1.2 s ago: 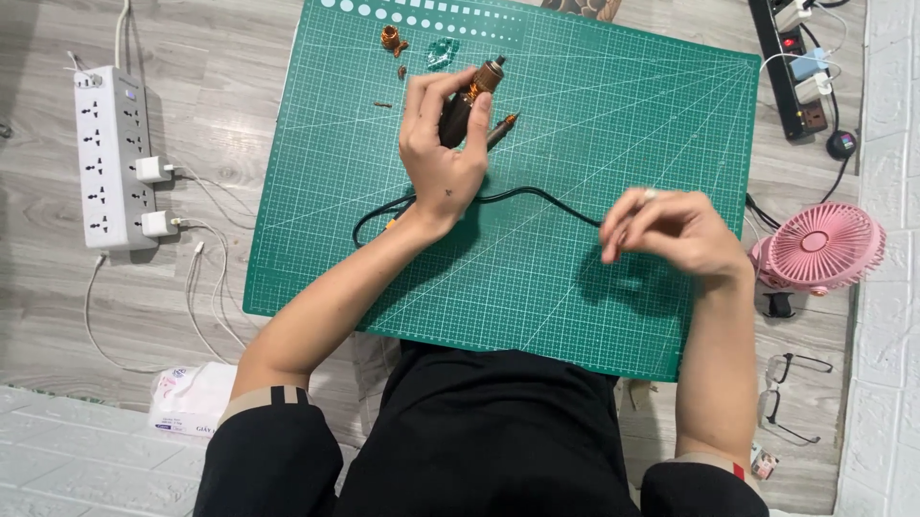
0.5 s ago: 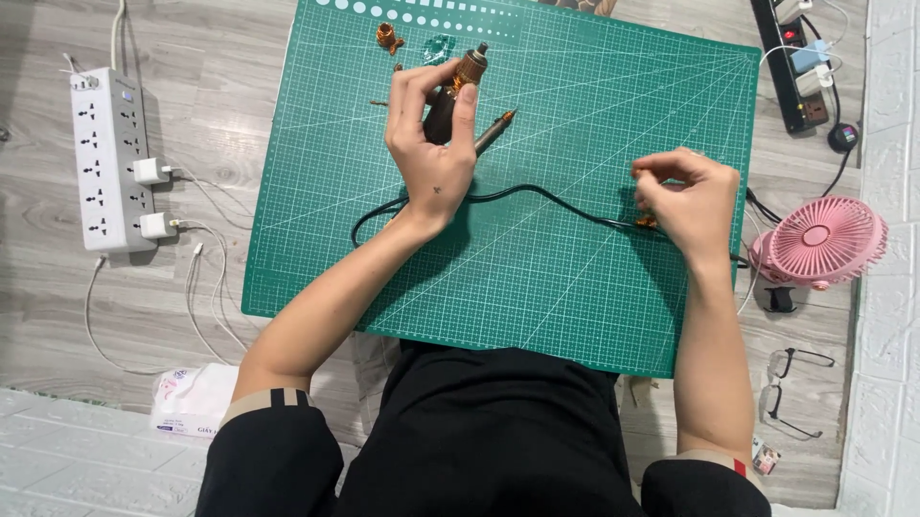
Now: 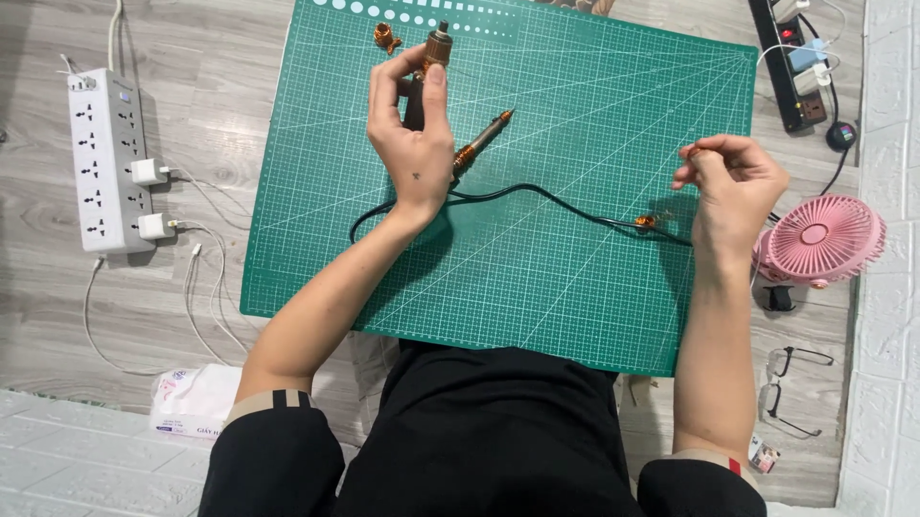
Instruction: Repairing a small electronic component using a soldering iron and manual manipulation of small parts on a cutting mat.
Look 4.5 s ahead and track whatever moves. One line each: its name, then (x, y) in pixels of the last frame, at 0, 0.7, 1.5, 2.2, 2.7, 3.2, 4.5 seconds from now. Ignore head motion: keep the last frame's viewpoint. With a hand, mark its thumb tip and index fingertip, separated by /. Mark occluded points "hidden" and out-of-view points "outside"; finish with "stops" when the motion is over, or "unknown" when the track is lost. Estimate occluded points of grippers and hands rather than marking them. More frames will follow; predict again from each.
brown bottle-shaped device with copper neck: (425, 79) (538, 165) (552, 207) (563, 175) (565, 197) (562, 170) (566, 202)
left hand: (440, 74)/(436, 51) (556, 168)/(552, 149) (556, 215)/(562, 192) (556, 178)/(578, 161) (562, 189)/(585, 176) (557, 177)/(571, 154) (556, 203)/(588, 179)
right hand: (697, 152)/(700, 142) (573, 199)/(569, 185) (586, 186)/(590, 186) (577, 198)/(576, 197) (598, 170)/(595, 174) (573, 198)/(569, 200) (595, 175)/(592, 180)

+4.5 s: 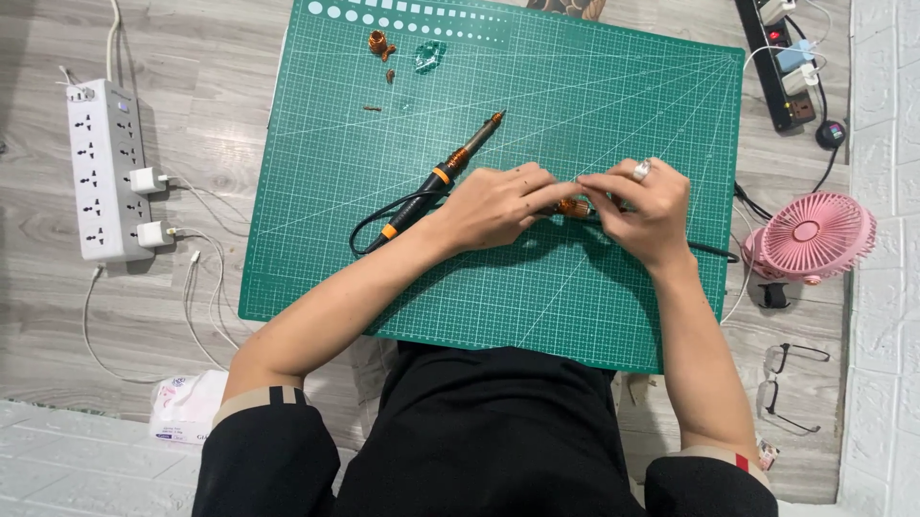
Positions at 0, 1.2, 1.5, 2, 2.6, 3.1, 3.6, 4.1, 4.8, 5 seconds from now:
brown bottle-shaped device with copper neck: (556, 205) (545, 200) (557, 213) (547, 190) (536, 166) (527, 156) (525, 154) (536, 174) (530, 166) (530, 168)
small copper cap with chain: hidden hidden hidden hidden (579, 182) (602, 173) (604, 177) (616, 192) (599, 181) (596, 180)
left hand: (546, 206)/(577, 182) (540, 200)/(561, 182) (550, 215)/(578, 196) (558, 211)/(571, 180) (541, 172)/(554, 153) (536, 159)/(545, 140) (536, 156)/(544, 137) (552, 189)/(557, 152) (548, 179)/(550, 144) (548, 178)/(548, 142)
right hand: (584, 179)/(581, 183) (579, 190)/(581, 195) (583, 179)/(584, 185) (572, 188)/(573, 162) (567, 193)/(574, 165) (581, 181)/(592, 154) (583, 177)/(589, 159) (574, 183)/(574, 174) (583, 180)/(580, 169) (584, 172)/(583, 162)

